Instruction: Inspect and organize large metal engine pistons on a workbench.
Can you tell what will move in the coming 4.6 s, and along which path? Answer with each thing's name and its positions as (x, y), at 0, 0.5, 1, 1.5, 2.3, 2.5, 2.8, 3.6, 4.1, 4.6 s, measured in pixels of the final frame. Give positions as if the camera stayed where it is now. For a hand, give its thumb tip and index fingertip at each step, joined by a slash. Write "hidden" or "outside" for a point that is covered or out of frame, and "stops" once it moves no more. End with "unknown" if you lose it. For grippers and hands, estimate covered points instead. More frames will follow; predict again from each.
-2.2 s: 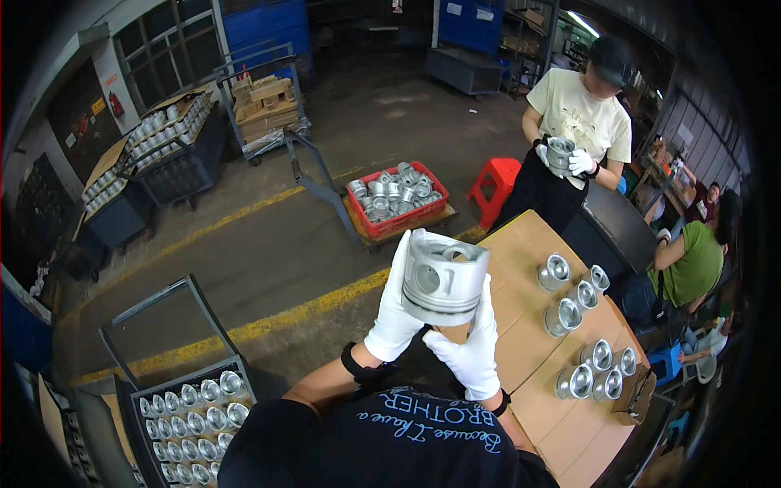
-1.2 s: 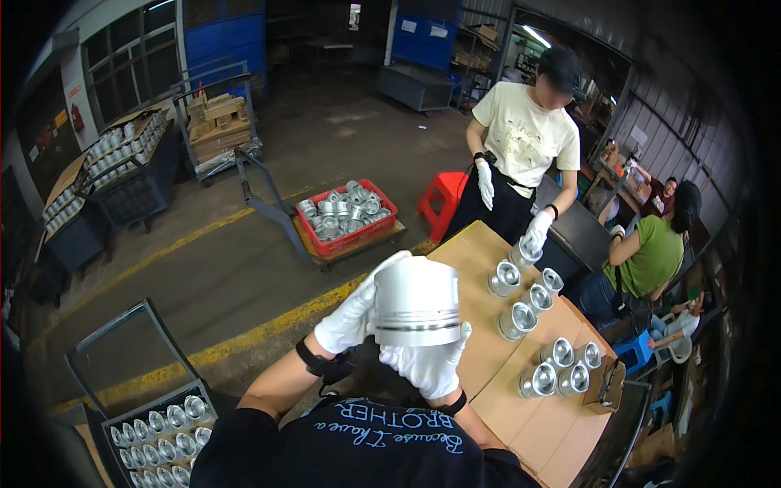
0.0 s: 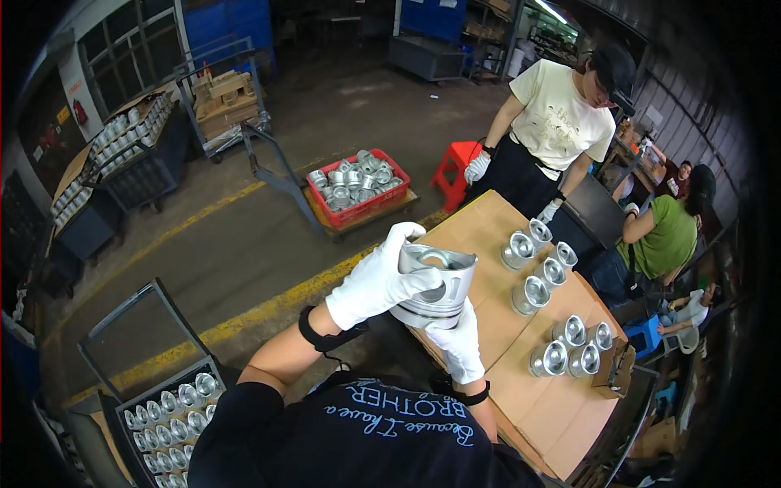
silver metal piston: (433, 287) (457, 290) (399, 301) (407, 301) (468, 327) (484, 330) (492, 332) (493, 270) (528, 243) (520, 238)
left hand: (440, 280)/(418, 239) (399, 268)/(407, 262) (420, 332)/(425, 275) (365, 254)/(398, 260) (411, 273)/(426, 318) (425, 279)/(442, 320) (432, 306)/(446, 320) (375, 286)/(378, 290) (347, 272)/(348, 276) (403, 303)/(399, 306)
right hand: (421, 328)/(439, 282) (488, 331)/(452, 275) (397, 336)/(439, 272) (412, 326)/(455, 266) (524, 321)/(499, 308) (537, 329)/(510, 316) (527, 324)/(505, 324) (483, 265)/(489, 259) (520, 238)/(520, 240) (468, 329)/(479, 323)

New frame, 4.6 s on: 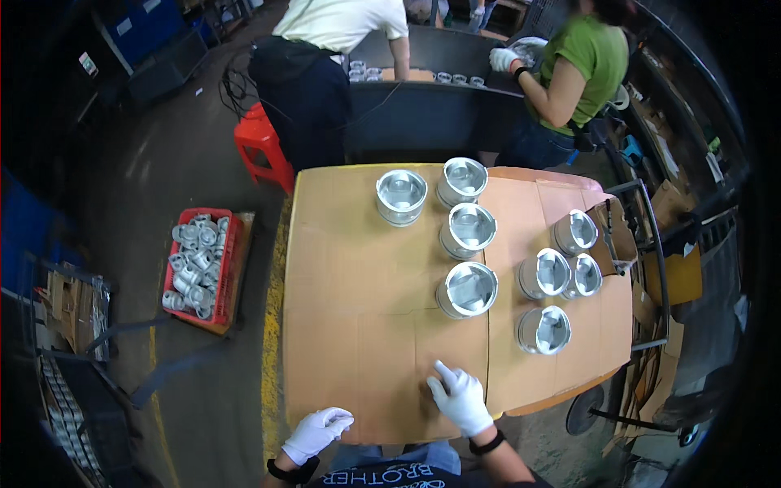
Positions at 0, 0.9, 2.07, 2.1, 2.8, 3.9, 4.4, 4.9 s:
silver metal piston: (544, 331) (544, 331) (534, 327) (533, 325) (525, 318) (416, 338) (400, 299) (400, 306)
silver metal piston: (545, 273) (545, 273) (545, 273) (545, 273) (532, 269) (411, 282) (401, 244) (403, 249)
left hand: (349, 422)/(348, 418) (353, 389)/(354, 410) (348, 371)/(353, 388) (348, 371)/(353, 387) (355, 374)/(358, 389) (379, 379)/(383, 390) (369, 383)/(372, 394) (357, 382)/(360, 395)
right hand: (432, 383)/(438, 366) (443, 384)/(441, 370) (541, 317)/(540, 308) (540, 316)/(539, 306) (529, 293)/(533, 283) (421, 308)/(423, 292) (393, 274)/(391, 262) (573, 264)/(569, 255)

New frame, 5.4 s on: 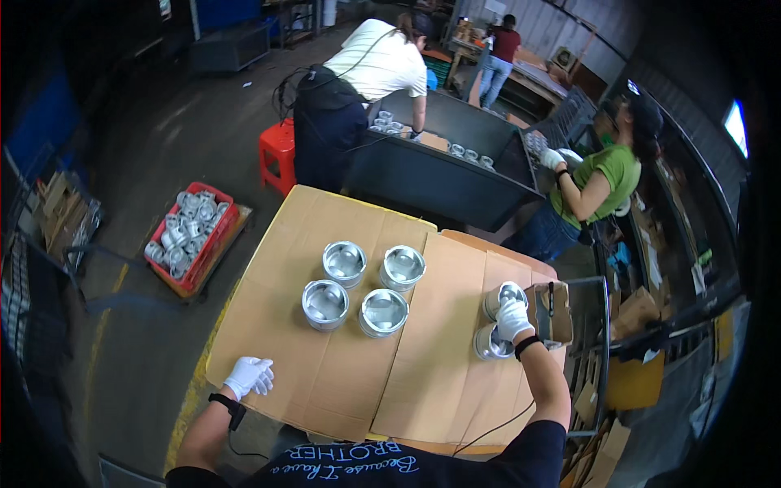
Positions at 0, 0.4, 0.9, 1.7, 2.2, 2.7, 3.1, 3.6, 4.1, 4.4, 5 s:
silver metal piston: (505, 300) (479, 244) (383, 197) (345, 216) (345, 216) (345, 216) hidden hidden hidden hidden hidden
silver metal piston: (494, 342) (490, 287) (411, 227) (386, 225) (386, 225) (386, 225) hidden hidden hidden hidden hidden
small open cardboard box: (550, 314) (550, 314) (550, 314) (550, 314) (550, 314) (550, 314) (535, 309) (475, 380) (292, 384) (252, 360) (252, 360)
left hand: (270, 361)/(270, 377) (269, 362)/(270, 377) (271, 366)/(272, 378) (270, 364)/(270, 377) (272, 351)/(271, 361) (320, 417)/(320, 415) (346, 460)/(345, 454) (353, 456)/(353, 450) (310, 462)/(312, 455) (292, 445)/(275, 425) (372, 431)/(375, 430)
right hand: (503, 317)/(508, 306) (488, 254)/(483, 251) (402, 202)/(399, 199) (400, 225)/(399, 210) (459, 465)/(469, 439) (548, 360)/(542, 358) (545, 324)/(543, 331) (496, 396)/(493, 398) (333, 391)/(332, 391) (297, 403)/(295, 388) (491, 441)/(492, 436)

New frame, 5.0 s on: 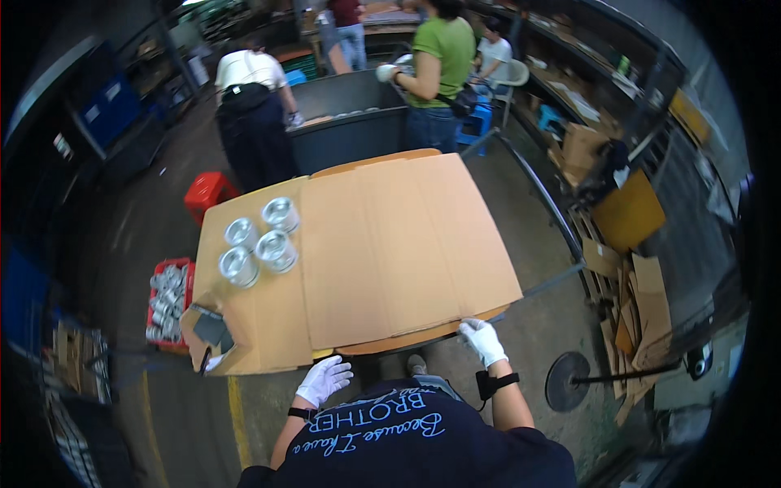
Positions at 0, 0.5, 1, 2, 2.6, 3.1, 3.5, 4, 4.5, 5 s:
large flat cardboard sheets: (403, 250) (400, 248) (395, 244) (507, 253) (594, 254) (587, 258) (548, 258) (508, 269) (470, 253) (462, 254)
left hand: (333, 359)/(339, 359) (330, 352)/(339, 356) (344, 342)/(346, 343) (369, 331)/(362, 315) (602, 236)/(591, 241) (602, 215)/(597, 219) (558, 221)/(558, 220) (586, 205)/(583, 205) (505, 199)/(490, 197) (478, 234)/(459, 229)
right hand: (461, 325)/(464, 321) (499, 271)/(509, 277) (495, 263)/(497, 275) (574, 361)/(559, 371) (588, 363)/(570, 366) (581, 330)/(562, 343) (543, 322)/(525, 338) (515, 325)/(500, 336) (484, 309)/(473, 328) (475, 307)/(468, 317)

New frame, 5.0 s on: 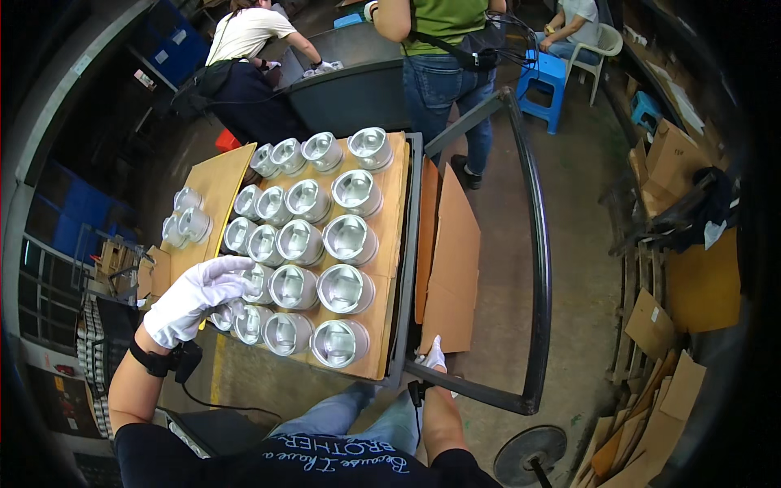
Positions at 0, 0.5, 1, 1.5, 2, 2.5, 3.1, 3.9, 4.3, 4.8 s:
silver metal piston: (370, 148) (370, 148) (370, 148) (370, 148) (370, 148) (370, 148) (385, 150) (306, 150) (220, 244) (142, 294)
left hand: (239, 290)/(250, 266) (194, 343)/(205, 323) (188, 381)/(198, 357) (144, 355)/(155, 338) (161, 356)/(173, 365) (222, 319)/(221, 304) (228, 378)/(240, 377) (207, 323)/(222, 319) (163, 308)/(183, 293) (128, 323)/(129, 296)
right hand: (438, 336)/(423, 344) (449, 340)/(443, 344) (445, 352)/(435, 357) (411, 403)/(413, 403) (296, 346)/(312, 358) (223, 312)/(227, 311) (374, 165)/(386, 163) (342, 125)/(307, 134) (230, 226)/(227, 216) (144, 264)/(141, 264)

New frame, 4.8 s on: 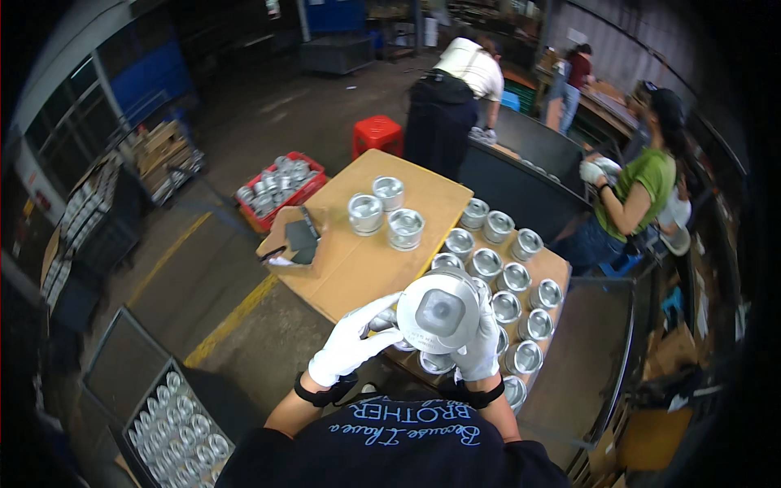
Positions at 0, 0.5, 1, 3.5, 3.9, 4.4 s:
silver metal piston: (439, 312) (453, 319) (470, 329) (314, 334) (224, 308) (229, 261)
black marker pen: (273, 254) (273, 254) (273, 254) (273, 254) (277, 256) (259, 238)
left hand: (399, 336)/(398, 297) (418, 368)/(433, 327) (403, 368)/(402, 311) (311, 323)/(329, 322) (227, 301)/(244, 301) (247, 265)/(256, 256)
right hand: (488, 295)/(457, 281) (499, 302)/(468, 289) (504, 308)/(471, 301) (348, 286)/(352, 278) (293, 260)/(292, 253) (286, 241)/(279, 245)

